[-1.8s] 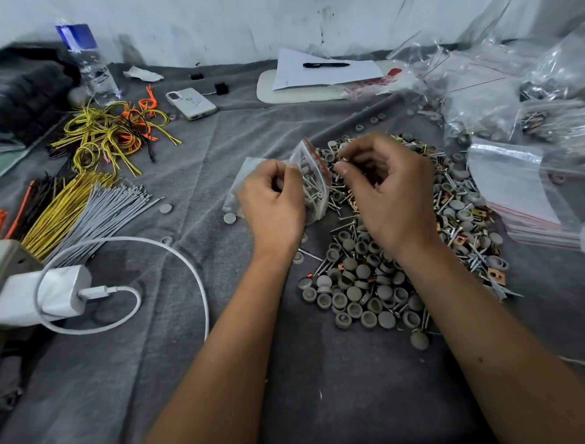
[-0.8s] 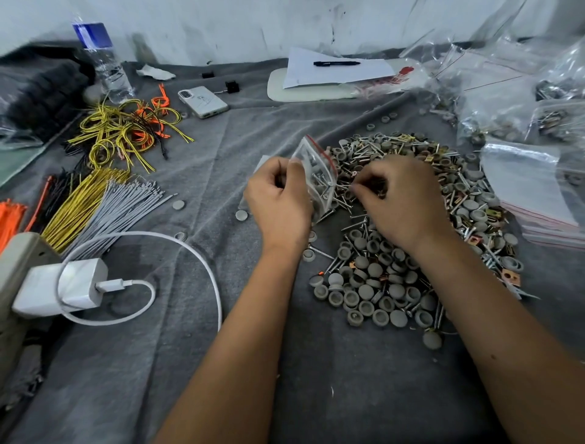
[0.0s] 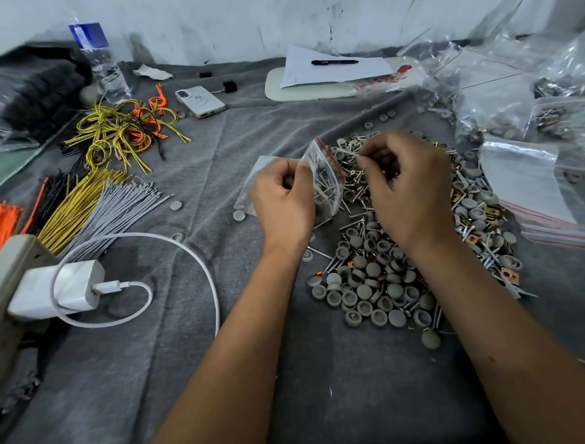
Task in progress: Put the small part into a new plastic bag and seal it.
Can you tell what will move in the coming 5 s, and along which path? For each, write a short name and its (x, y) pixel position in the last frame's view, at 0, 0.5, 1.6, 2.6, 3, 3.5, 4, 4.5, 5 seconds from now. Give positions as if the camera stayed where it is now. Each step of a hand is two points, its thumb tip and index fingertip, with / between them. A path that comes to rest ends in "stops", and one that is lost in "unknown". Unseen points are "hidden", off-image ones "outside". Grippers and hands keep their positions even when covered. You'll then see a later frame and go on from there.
left hand: (301, 167)/(308, 187) (316, 170)/(321, 191) (297, 168)/(307, 186) (304, 169)/(309, 192) stops
right hand: (364, 156)/(364, 153) (347, 183)/(347, 170) (359, 199)/(374, 194) (374, 163)/(375, 156) (350, 196)/(358, 178) (354, 188)/(362, 185) (347, 206)/(357, 196) (362, 170)/(366, 164) (366, 168)/(369, 162)

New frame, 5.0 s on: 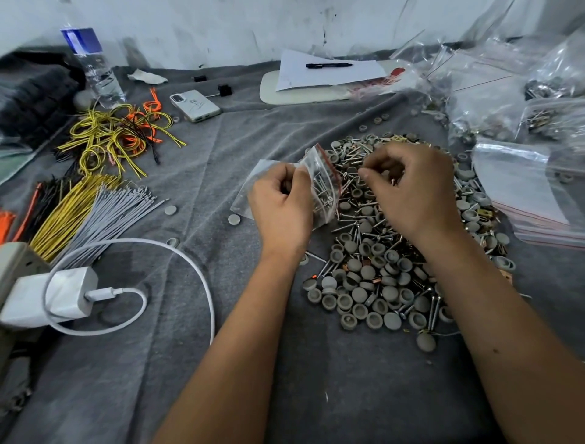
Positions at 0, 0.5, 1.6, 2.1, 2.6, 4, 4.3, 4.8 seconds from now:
clear zip bag with red seal strip: (314, 185) (312, 185) (314, 185) (312, 184) (311, 184) (295, 175) (265, 171) (285, 179)
left hand: (298, 173)/(301, 196) (298, 171)/(305, 194) (299, 171)/(303, 196) (297, 171)/(304, 193) (296, 168)/(305, 189) (273, 168)/(281, 189) (243, 166)/(250, 187) (269, 169)/(272, 192)
right hand: (360, 171)/(362, 165) (345, 206)/(355, 188) (343, 190)/(347, 176) (346, 176)/(348, 175) (350, 166)/(348, 164) (336, 188)/(330, 172) (339, 194)/(348, 182) (357, 188)/(356, 186)

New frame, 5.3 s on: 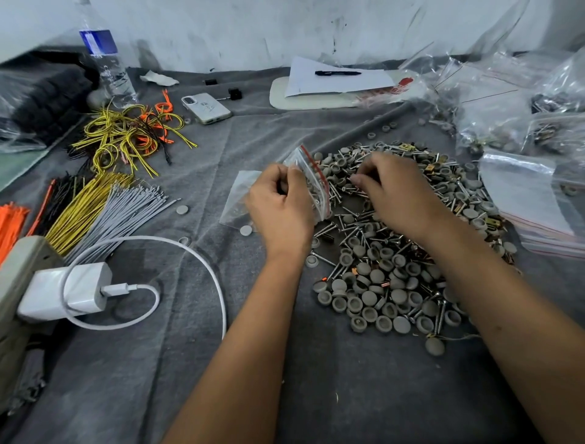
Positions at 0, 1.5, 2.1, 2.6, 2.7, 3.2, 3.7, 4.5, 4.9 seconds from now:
clear zip bag with red seal strip: (306, 186) (309, 192) (302, 193) (305, 169) (307, 169) (327, 162) (346, 139) (359, 164) (357, 177)
left hand: (291, 172)/(300, 192) (311, 173)/(315, 196) (315, 172)/(320, 195) (301, 154)/(313, 174) (304, 152)/(316, 171) (278, 159)/(288, 159) (330, 160)/(336, 174) (319, 174)/(335, 186) (324, 168)/(337, 201)
right hand: (351, 175)/(356, 177) (344, 181)/(342, 169) (332, 195)/(328, 181) (326, 188)/(334, 180) (330, 185)/(334, 180) (361, 119)/(359, 110) (385, 71)/(378, 63) (386, 95)/(395, 94) (388, 124)/(392, 120)

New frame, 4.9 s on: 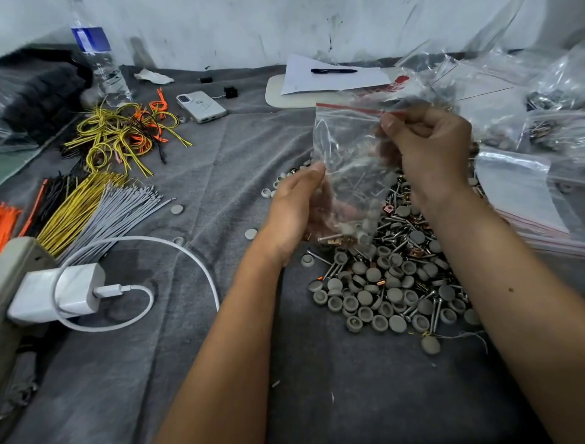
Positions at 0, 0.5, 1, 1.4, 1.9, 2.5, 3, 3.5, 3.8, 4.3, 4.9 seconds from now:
clear zip bag with red seal strip: (352, 176) (328, 208) (324, 210) (326, 210) (322, 222) (322, 230) (322, 227) (330, 209) (331, 208) (334, 210) (327, 226)
left hand: (319, 166)/(333, 199) (302, 151)/(318, 177) (301, 165)/(308, 172) (320, 172)/(310, 172) (322, 179)/(319, 182) (327, 186)/(323, 187) (323, 185)/(320, 188) (311, 177)/(307, 184) (313, 175)/(310, 175) (317, 180)/(313, 176) (325, 190)/(319, 188)
right hand: (383, 122)/(387, 118) (365, 152)/(367, 137) (356, 153)/(354, 153) (355, 154)/(350, 156) (339, 171)/(334, 169) (333, 181)/(330, 180) (338, 175)/(336, 172) (354, 162)/(353, 158) (353, 163)/(348, 164) (354, 166)/(353, 160) (317, 176)/(319, 172)

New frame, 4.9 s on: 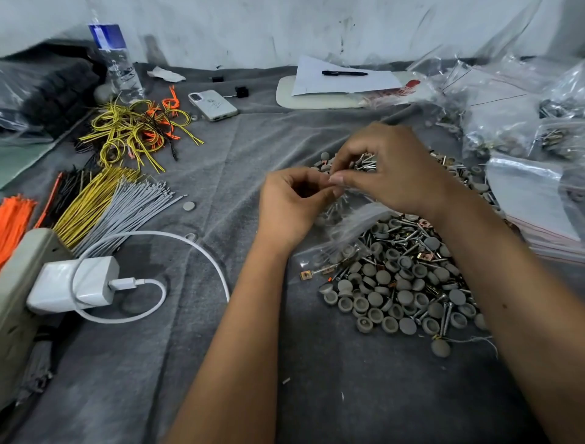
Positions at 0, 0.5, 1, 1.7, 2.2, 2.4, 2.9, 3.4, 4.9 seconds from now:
clear zip bag with red seal strip: (338, 227) (336, 225) (334, 223) (332, 221) (331, 220) (331, 217) (328, 218) (324, 216) (337, 125)
left hand: (337, 191)/(331, 188) (333, 186)/(328, 185) (323, 172)/(325, 176) (319, 168)/(322, 172) (326, 174)/(327, 177) (320, 172)/(324, 172) (327, 177)/(327, 174) (320, 172)/(322, 168) (338, 153)/(350, 161)
right hand: (330, 177)/(333, 173) (330, 172)/(332, 172) (328, 171)/(330, 169) (335, 181)/(334, 176) (334, 180)/(334, 176) (338, 180)/(335, 171) (338, 180)/(337, 177) (340, 179)/(337, 175) (374, 175)/(373, 183)

